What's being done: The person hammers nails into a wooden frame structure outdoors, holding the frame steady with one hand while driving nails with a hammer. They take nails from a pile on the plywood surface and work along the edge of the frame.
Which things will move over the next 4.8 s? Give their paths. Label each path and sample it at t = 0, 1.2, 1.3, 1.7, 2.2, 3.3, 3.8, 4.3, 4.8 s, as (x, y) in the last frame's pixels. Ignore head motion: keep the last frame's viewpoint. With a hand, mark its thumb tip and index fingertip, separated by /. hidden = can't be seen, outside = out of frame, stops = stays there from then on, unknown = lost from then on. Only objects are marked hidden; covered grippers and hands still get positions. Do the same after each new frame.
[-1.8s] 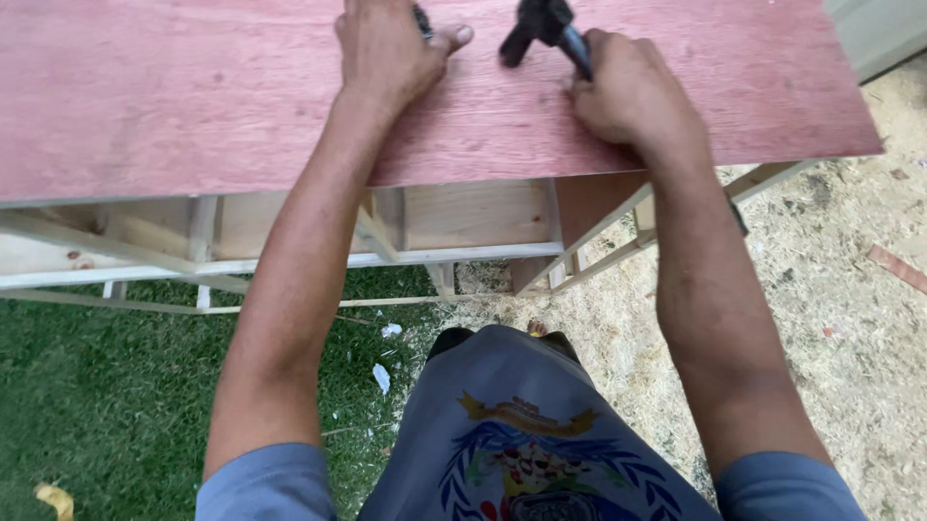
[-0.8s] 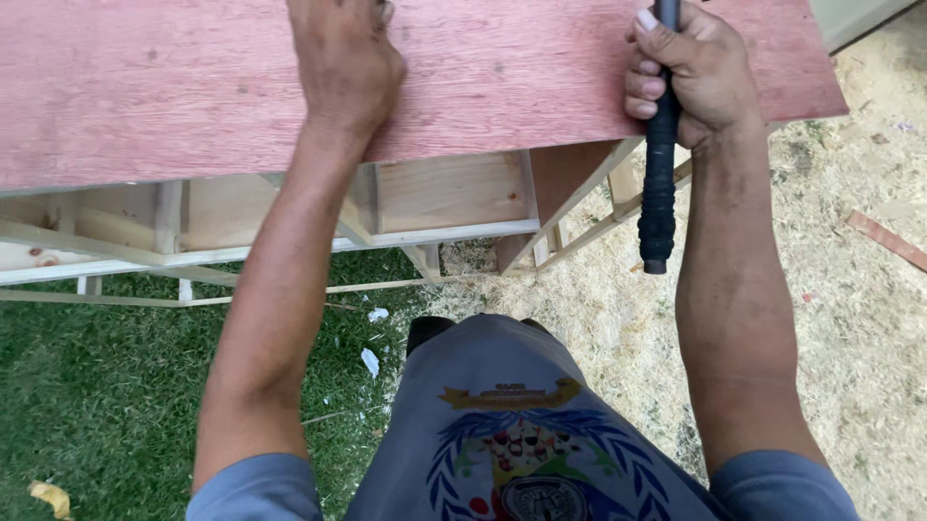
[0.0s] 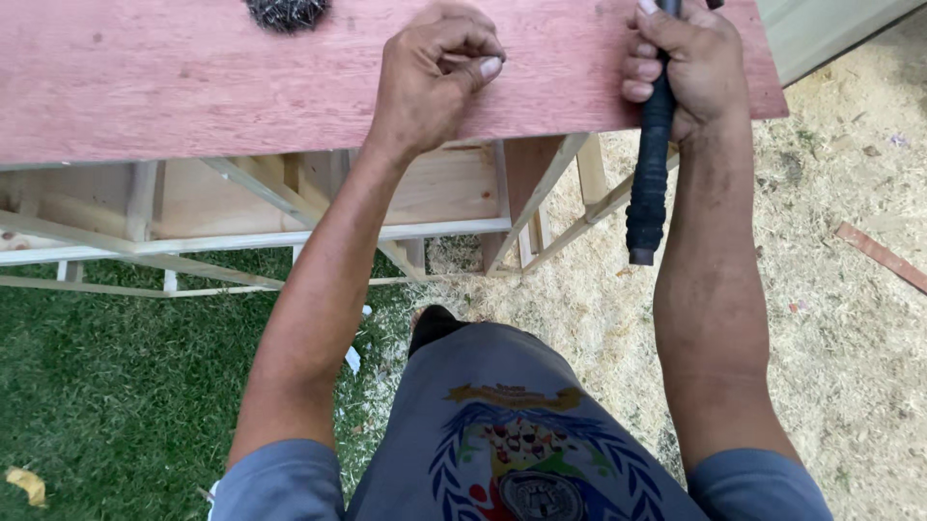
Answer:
claw hammer with black handle: (659, 101) (632, 118) (649, 103) (647, 113) (635, 111) (699, 42) (553, 88) (551, 93) (569, 105)
small metal nail: (501, 59) (518, 96) (519, 99) (518, 105) (517, 112) hidden hidden hidden hidden
left hand: (491, 58)/(493, 54) (504, 102)/(508, 90) (502, 99)/(504, 100) (502, 101)/(509, 99) (488, 134)/(480, 90) (492, 138)/(480, 98) (350, 19)/outside (299, 18)/(302, 12) (421, 59)/(431, 50)
right hand: (648, 9)/(648, 20) (595, 93)/(622, 75) (608, 88)/(625, 66) (640, 113)/(650, 98) (626, 112)/(636, 93) (647, 75)/(641, 56) (500, 45)/(515, 48) (534, 14)/(528, 36) (567, 2)/(561, 21)

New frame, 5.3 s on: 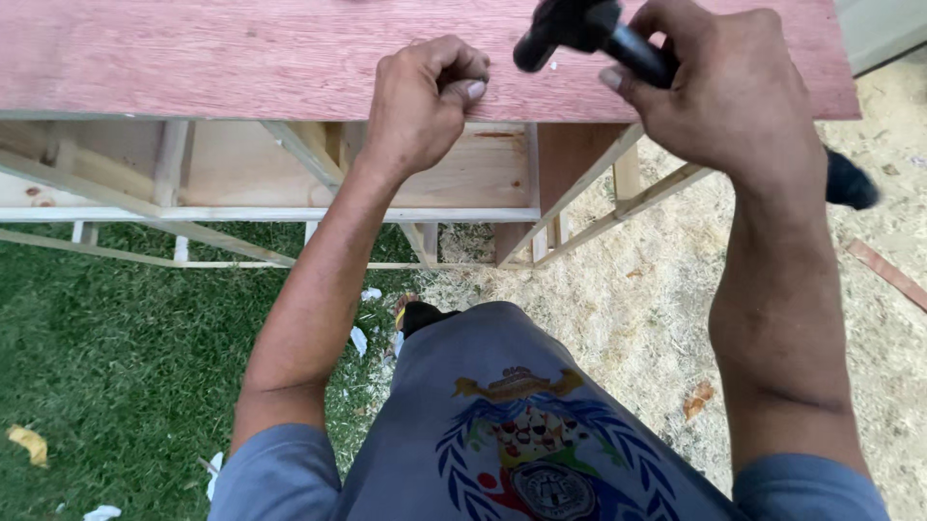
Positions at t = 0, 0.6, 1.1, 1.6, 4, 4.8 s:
claw hammer with black handle: (659, 69) (628, 59) (611, 106) (587, 102) (545, 125) (566, 48)
small metal nail: (484, 81) (493, 87) (493, 94) (493, 100) hidden hidden
left hand: (471, 81)/(478, 80) (480, 90)/(482, 84) (479, 95)/(487, 94) (456, 111)/(447, 81) outside/(395, 6) (412, 91)/(418, 84)
right hand: (613, 72)/(637, 39) (597, 60)/(601, 29) (619, 77)/(627, 59) (600, 84)/(603, 66) (546, 17)/(555, 47) (523, 63)/(541, 36)

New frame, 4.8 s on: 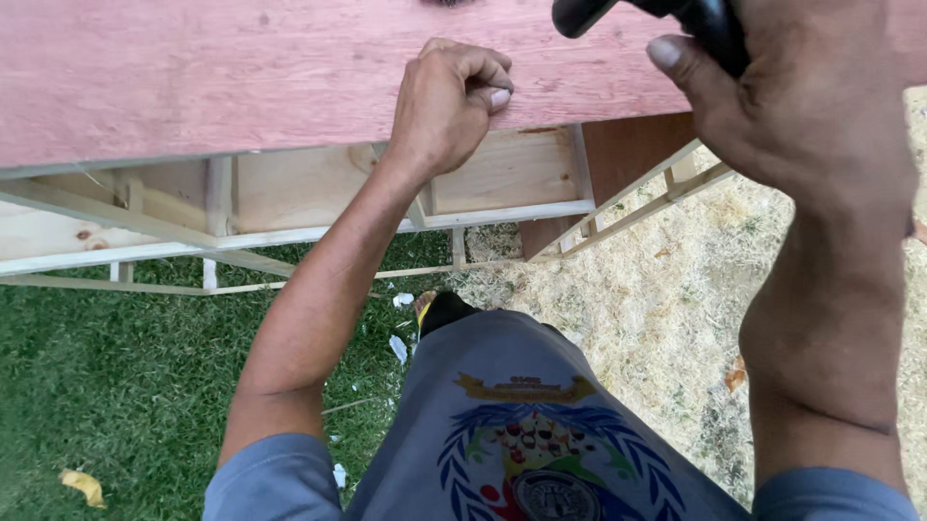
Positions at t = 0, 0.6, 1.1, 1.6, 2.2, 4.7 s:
claw hammer with black handle: (720, 36) (735, 40) (876, 39) (806, 208) (604, 113) (602, 108)
left hand: (496, 95)/(503, 87) (505, 100)/(508, 98) (499, 127)/(487, 94) (485, 133)/(475, 97) (492, 133)/(480, 97) unknown
right hand: (663, 55)/(692, 26) (682, 33)/(693, 27) (720, 59)/(722, 50) (776, 10)/(753, 22) (631, 97)/(628, 72) (556, 26)/(576, 31)

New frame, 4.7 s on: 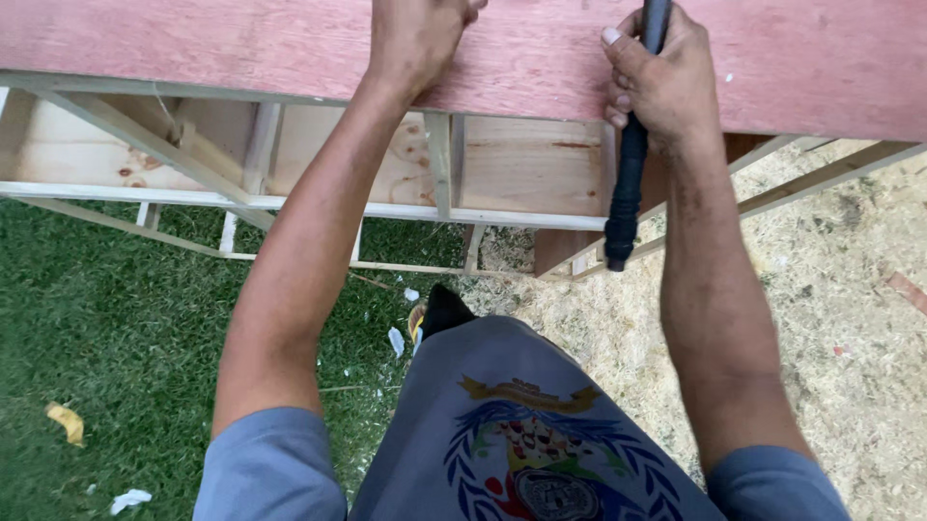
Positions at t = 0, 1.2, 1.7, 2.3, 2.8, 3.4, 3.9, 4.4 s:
claw hammer with black handle: (637, 116) (597, 73) (584, 108) (656, 46) (723, 39) (551, 115) (641, 90) (562, 210)
right hand: (606, 33)/(624, 41) (576, 81)/(600, 61) (576, 84)/(583, 55) (644, 55)/(647, 47) (645, 19)/(645, 22) (578, 121)/(572, 94) (614, 93)/(619, 65) (535, 166)/(543, 167)

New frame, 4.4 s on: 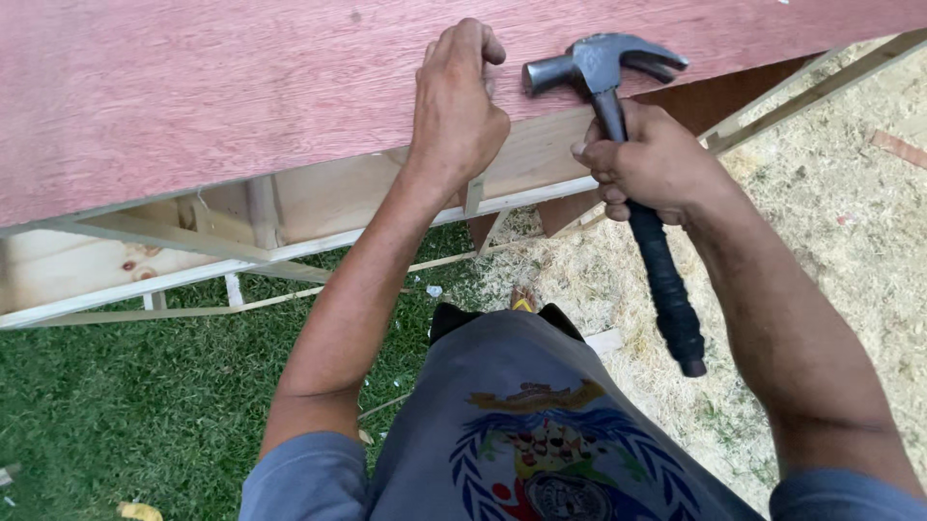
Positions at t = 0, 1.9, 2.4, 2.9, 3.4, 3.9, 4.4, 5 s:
claw hammer with black handle: (633, 181) (842, 167) (707, 93) (686, 140) (724, 86) (687, 110) (710, 84) outside
left hand: (475, 89)/(489, 59) (471, 95)/(485, 60) (473, 87)/(491, 54) (480, 89)/(492, 49) (470, 86)/(489, 44) (462, 82)/(476, 49) (456, 73)/(467, 40) (482, 91)/(497, 40)
right hand: (591, 144)/(601, 143) (767, 32)/(788, 28) (640, 73)/(663, 67) (631, 58)/(635, 93) (630, 32)/(646, 74) (620, 38)/(627, 66) (619, 35)/(625, 71) outside

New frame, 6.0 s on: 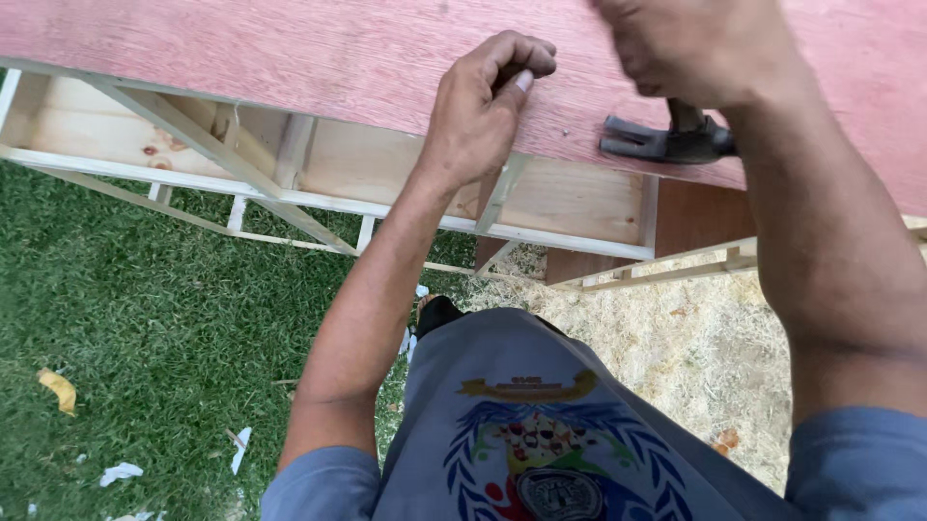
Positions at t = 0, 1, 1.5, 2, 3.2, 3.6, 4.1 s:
claw hammer with black handle: (681, 94) (730, 73) (585, 71) (612, 59) (865, 165) (891, 140) outside
left hand: (523, 77)/(546, 67) (520, 65)/(538, 49) (519, 38)/(525, 42) (521, 81)/(540, 64) unknown
right hand: outside/(631, 37) outside/(704, 40) (500, 27)/(511, 24) outside/(592, 10) outside outside outside/(890, 157)

